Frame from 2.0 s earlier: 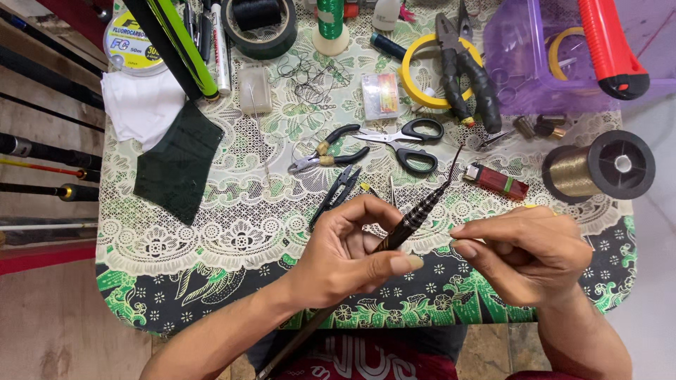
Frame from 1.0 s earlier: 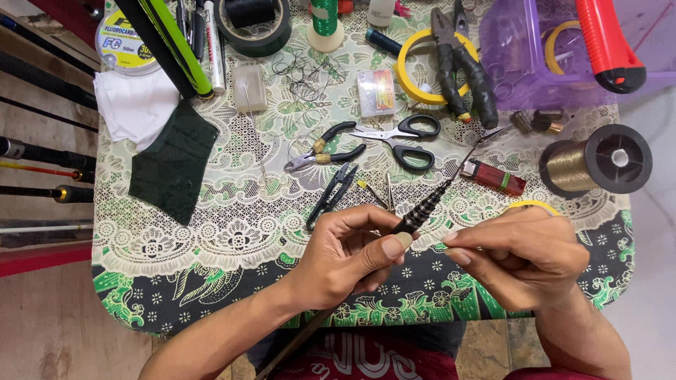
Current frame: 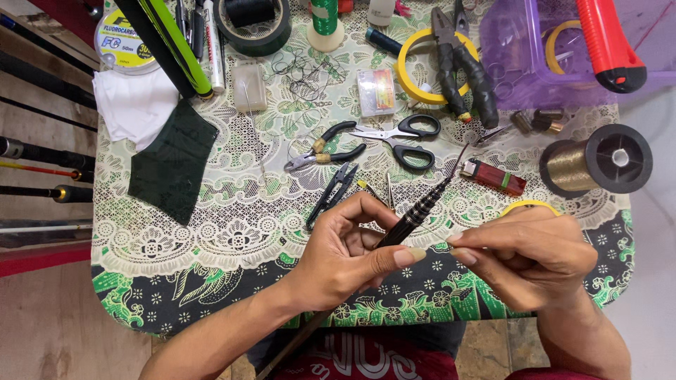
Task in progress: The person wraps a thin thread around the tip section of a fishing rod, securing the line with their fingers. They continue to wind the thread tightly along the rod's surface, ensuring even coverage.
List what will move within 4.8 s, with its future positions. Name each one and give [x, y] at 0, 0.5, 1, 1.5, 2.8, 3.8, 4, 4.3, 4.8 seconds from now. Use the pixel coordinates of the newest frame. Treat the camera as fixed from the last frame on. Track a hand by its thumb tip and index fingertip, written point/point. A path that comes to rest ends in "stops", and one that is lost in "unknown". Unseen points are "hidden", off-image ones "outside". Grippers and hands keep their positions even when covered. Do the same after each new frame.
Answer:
black telescopic fishing rod: [383, 246] [383, 251] [385, 257] [383, 257] [383, 263] [376, 257] [375, 254] [376, 253] [370, 250]
left hand: [410, 255]/[392, 228] [408, 255]/[393, 235] [401, 245]/[409, 246] [422, 268]/[403, 233] [417, 251]/[404, 222] [404, 238]/[401, 213] [402, 235]/[398, 209] [403, 236]/[400, 210] [399, 234]/[393, 206]
right hand: [451, 248]/[456, 236] [451, 239]/[457, 230] [446, 239]/[452, 228] [446, 245]/[452, 230] [443, 248]/[449, 236] [492, 205]/[449, 174] [477, 200]/[465, 178] [442, 219]/[420, 207] [494, 216]/[479, 224]

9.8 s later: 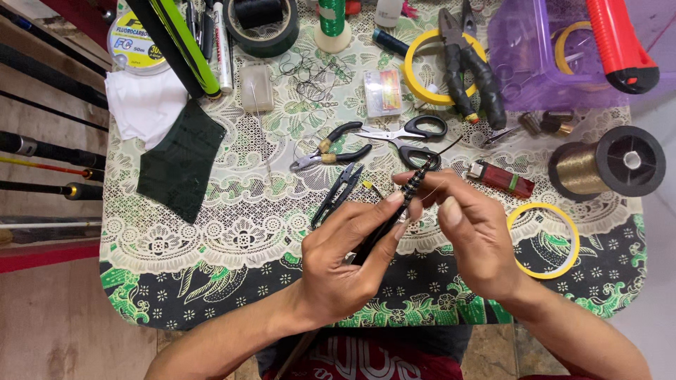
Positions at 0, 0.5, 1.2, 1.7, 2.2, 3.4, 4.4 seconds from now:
black telescopic fishing rod: [369, 244] [369, 243] [372, 243] [375, 247] [376, 250] [393, 245] [393, 246]
left hand: [400, 226]/[393, 198] [397, 225]/[392, 198] [400, 226]/[395, 196] [402, 227]/[400, 201] [406, 234]/[402, 207] [412, 248]/[416, 207] [413, 250]/[416, 208]
right hand: [447, 207]/[402, 179] [444, 181]/[403, 171] [437, 196]/[424, 193] [447, 202]/[446, 203] [444, 223]/[452, 192] [464, 222]/[474, 183] [476, 234]/[485, 192]

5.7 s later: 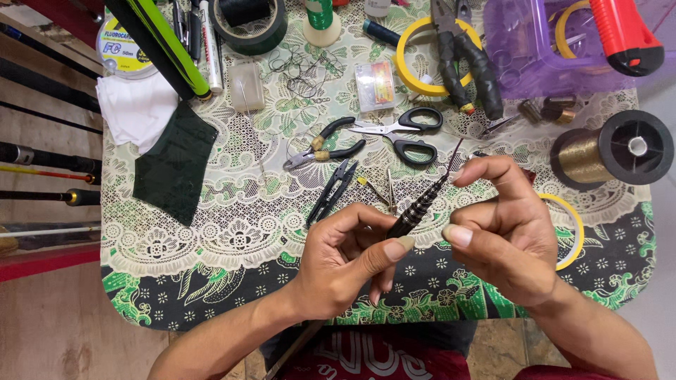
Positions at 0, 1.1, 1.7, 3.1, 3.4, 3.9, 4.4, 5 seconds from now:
black telescopic fishing rod: [382, 248] [380, 249] [379, 252] [364, 259] [365, 252] [370, 252] stops
left hand: [401, 249]/[396, 232] [400, 248]/[399, 233] [393, 243]/[404, 230] [406, 264]/[393, 228] [404, 252]/[376, 227] [397, 247]/[387, 238] [404, 253]/[386, 225] [394, 244]/[397, 235]

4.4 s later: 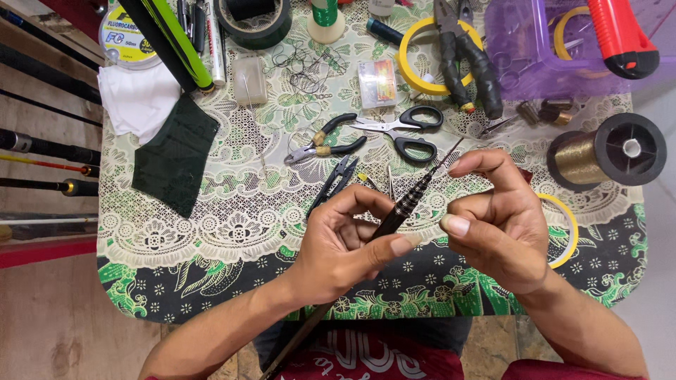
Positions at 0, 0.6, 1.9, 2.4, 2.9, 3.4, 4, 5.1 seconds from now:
black telescopic fishing rod: [374, 241] [378, 243] [361, 258] [357, 259] [356, 253] [353, 260] [351, 255] [351, 252]
metal thread bobbin holder: [387, 184] [387, 184] hidden hidden hidden [496, 260] [428, 246] [423, 246]
left hand: [407, 244]/[390, 217] [398, 235]/[400, 227] [415, 235]/[416, 225] [406, 235]/[409, 232] [406, 232]/[407, 229] [408, 235]/[407, 237] [397, 235]/[396, 235] [393, 231]/[394, 229]
right hand: [453, 220]/[459, 179] [451, 223]/[457, 182] [436, 229]/[430, 171] [404, 199]/[393, 172] [408, 230]/[411, 221] [508, 273]/[519, 236] [423, 278]/[474, 251] [417, 274]/[462, 253]

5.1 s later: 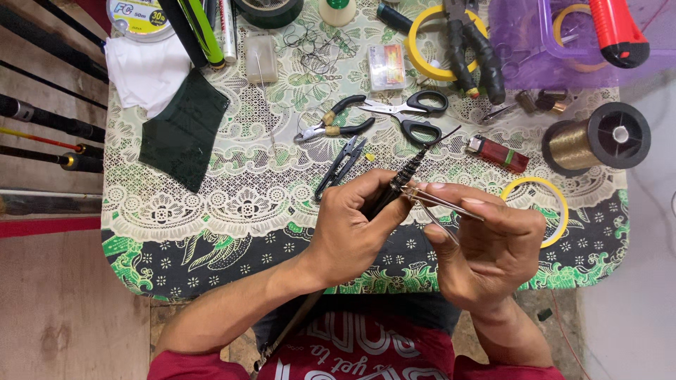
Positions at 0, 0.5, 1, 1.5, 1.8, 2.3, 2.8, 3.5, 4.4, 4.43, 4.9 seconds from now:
black telescopic fishing rod: [369, 216] [370, 218] [369, 221] [367, 217] [364, 215] [364, 220] [366, 217] [355, 211] [349, 197] stops
metal thread bobbin holder: [440, 207] [458, 205] [456, 170] [440, 179] [431, 184] stops
left hand: [409, 196]/[410, 195] [413, 196]/[410, 204] [419, 197]/[404, 212] [415, 195]/[396, 210] [415, 195]/[409, 198] [412, 200]/[410, 202] [417, 196]/[402, 209] [412, 194]/[397, 183] [394, 184]/[359, 184] [393, 184]/[360, 184] [397, 188]/[359, 180]
right hand: [434, 232]/[478, 211] [453, 231]/[500, 209] [436, 179]/[445, 163] [465, 178]/[396, 153] [482, 227]/[467, 233] [635, 271]/[620, 275] [487, 211]/[454, 157] [440, 185]/[436, 189] [467, 168]/[467, 175] [468, 169]/[468, 177] [480, 194]/[473, 191]

